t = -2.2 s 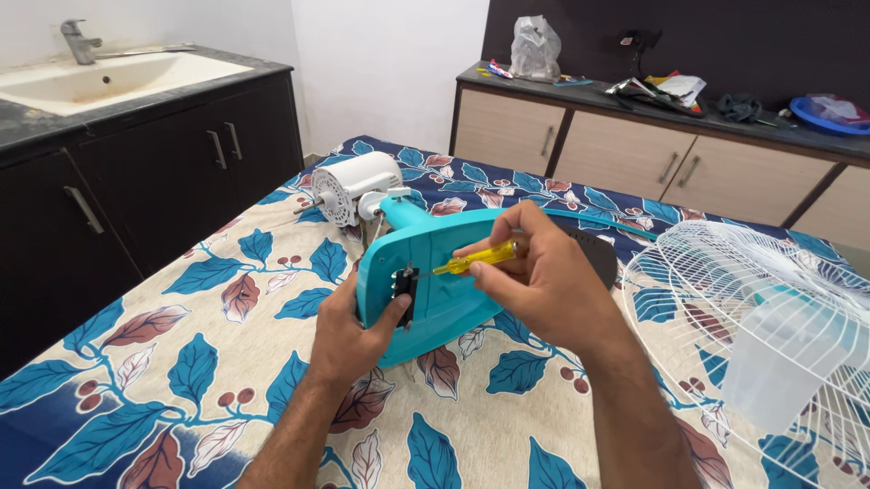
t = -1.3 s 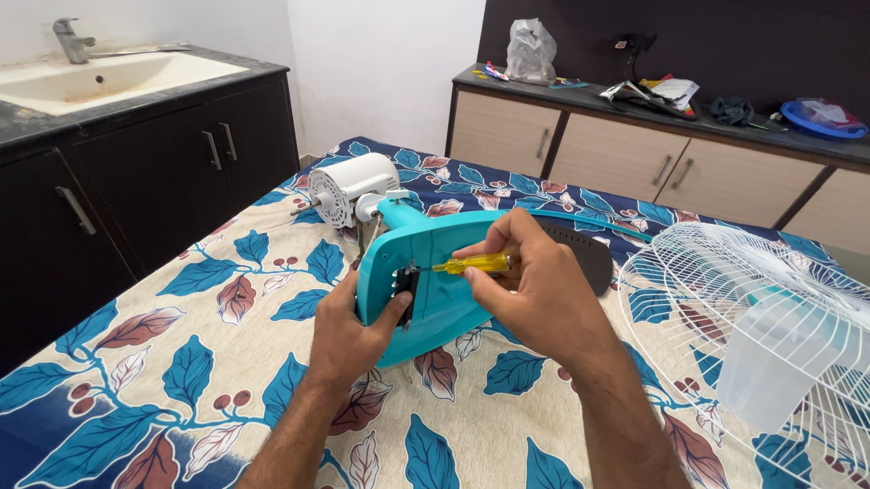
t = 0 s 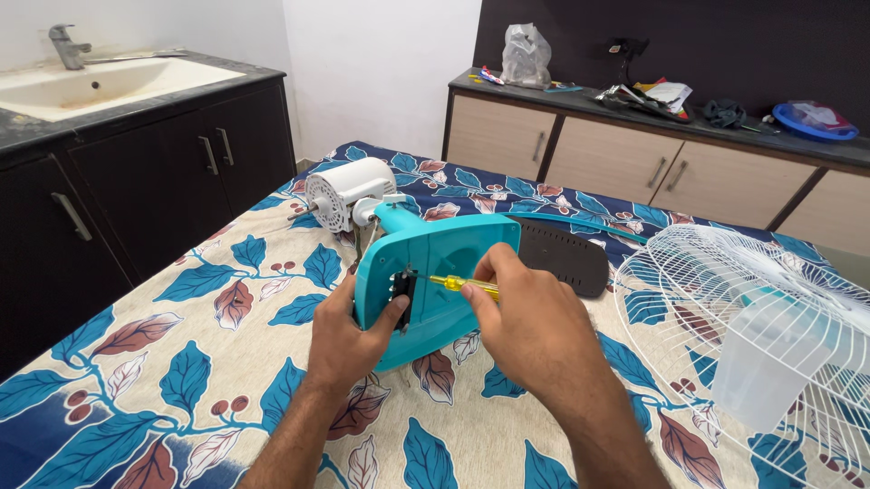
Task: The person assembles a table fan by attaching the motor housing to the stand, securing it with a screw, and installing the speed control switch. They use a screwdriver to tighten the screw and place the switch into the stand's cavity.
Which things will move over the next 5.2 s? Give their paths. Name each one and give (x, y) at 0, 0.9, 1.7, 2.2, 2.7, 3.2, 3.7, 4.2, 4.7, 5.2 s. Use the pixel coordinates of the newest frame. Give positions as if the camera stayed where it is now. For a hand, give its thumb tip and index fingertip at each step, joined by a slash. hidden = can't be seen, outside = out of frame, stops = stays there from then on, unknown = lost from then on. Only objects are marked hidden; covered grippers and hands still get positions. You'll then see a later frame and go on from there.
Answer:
yellow screwdriver: (465, 285) (461, 286) (463, 285) (456, 287) (442, 295) (448, 300) (437, 291) (453, 298) (444, 300) (437, 292)
right hand: (470, 291)/(487, 290) (472, 288)/(487, 296) (476, 296)/(471, 279) (467, 293)/(475, 295) (450, 303)/(469, 328) (437, 302)/(463, 302) (439, 297)/(459, 313) (441, 301)/(464, 303) (434, 303)/(459, 302) (444, 297)/(462, 314)

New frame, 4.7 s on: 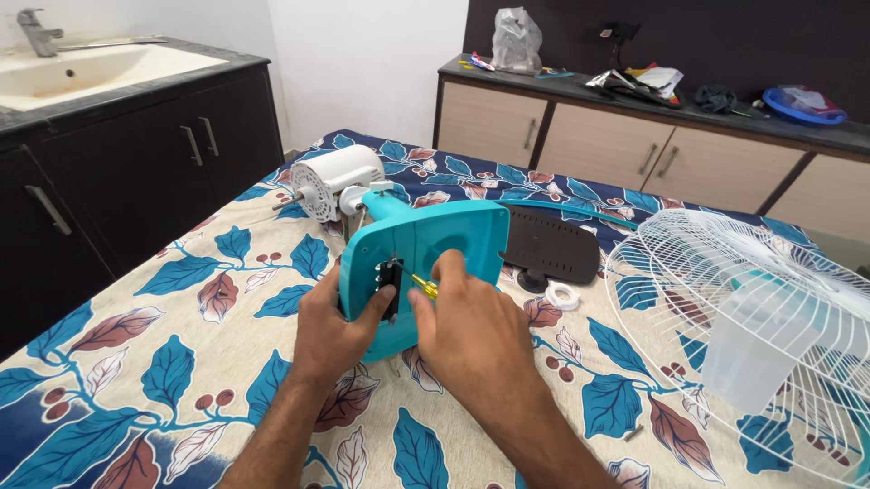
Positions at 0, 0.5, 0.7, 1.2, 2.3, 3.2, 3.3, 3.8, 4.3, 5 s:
teal table fan stand with white motor: (409, 255) (411, 257) (409, 258) (410, 254) (393, 238) (406, 255) (409, 258) (410, 259) (411, 255) (407, 249)
yellow screwdriver: (431, 289) (423, 282) (432, 287) (429, 293) (554, 291) (515, 293) (514, 295) (541, 292) (530, 296) (437, 306)
left hand: (389, 292)/(376, 273) (389, 293)/(375, 275) (390, 293)/(376, 276) (389, 294)/(375, 278) (360, 274)/(349, 267) (386, 294)/(373, 277) (389, 296)/(373, 278) (391, 294)/(374, 277) (392, 293)/(375, 277) (389, 286)/(370, 277)
right hand: (421, 293)/(446, 291) (431, 286)/(449, 303) (422, 285)/(444, 298) (416, 297)/(437, 289) (540, 299)/(545, 298) (505, 302)/(521, 299) (506, 305)/(523, 299) (528, 300)/(524, 295) (516, 306)/(518, 310) (405, 323)/(410, 320)

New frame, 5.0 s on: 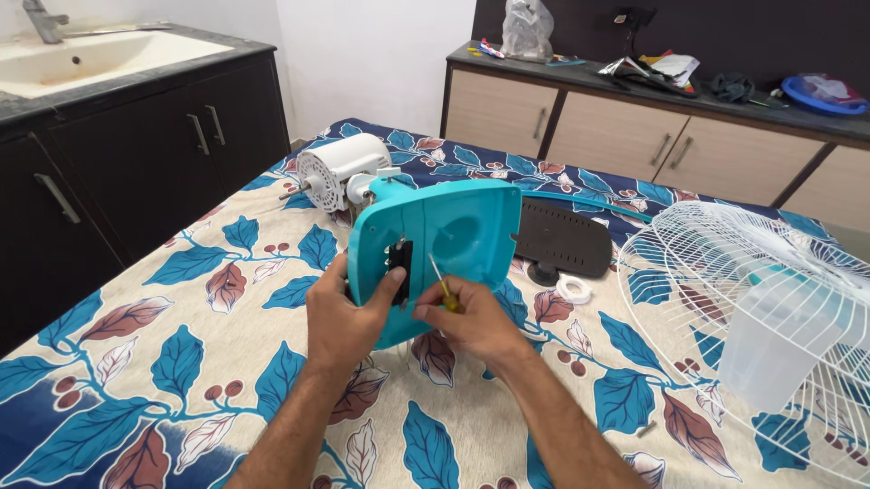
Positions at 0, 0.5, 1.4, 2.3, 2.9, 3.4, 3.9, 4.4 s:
yellow screwdriver: (449, 296) (439, 307) (438, 307) (451, 308) (445, 321) (450, 330) (434, 326) (437, 324)
right hand: (416, 313)/(421, 310) (409, 315)/(413, 313) (408, 311)/(411, 309) (441, 314)/(449, 313) (443, 330)/(444, 328) (438, 333)/(445, 324) (436, 329)/(447, 328) (439, 335)/(442, 331)

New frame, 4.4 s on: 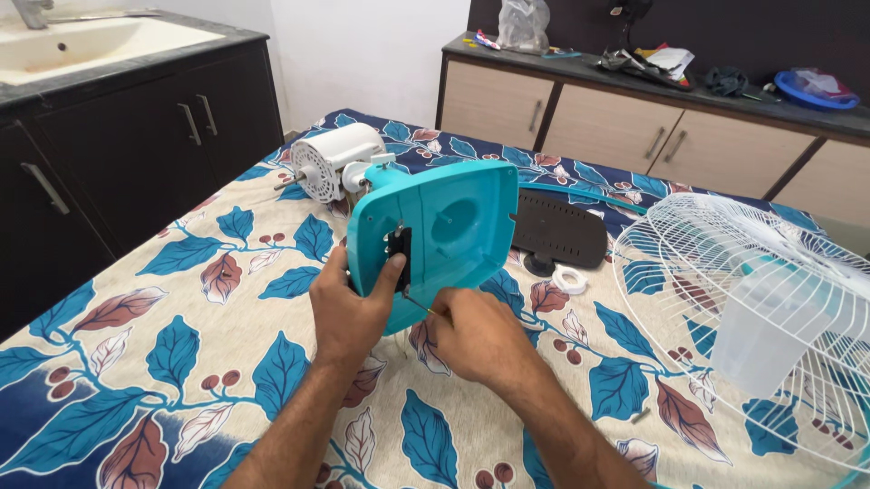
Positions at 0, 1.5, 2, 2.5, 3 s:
yellow screwdriver: (434, 312) (431, 329) (441, 349) (431, 321) (437, 326)
left hand: (402, 260)/(375, 266) (408, 270)/(379, 275) (409, 271)/(380, 272) (413, 288)/(381, 260) (407, 292)/(381, 245)
right hand: (435, 323)/(438, 320) (415, 335)/(427, 338) (425, 320)/(412, 339) (427, 323)/(422, 331) (433, 329)/(427, 323)

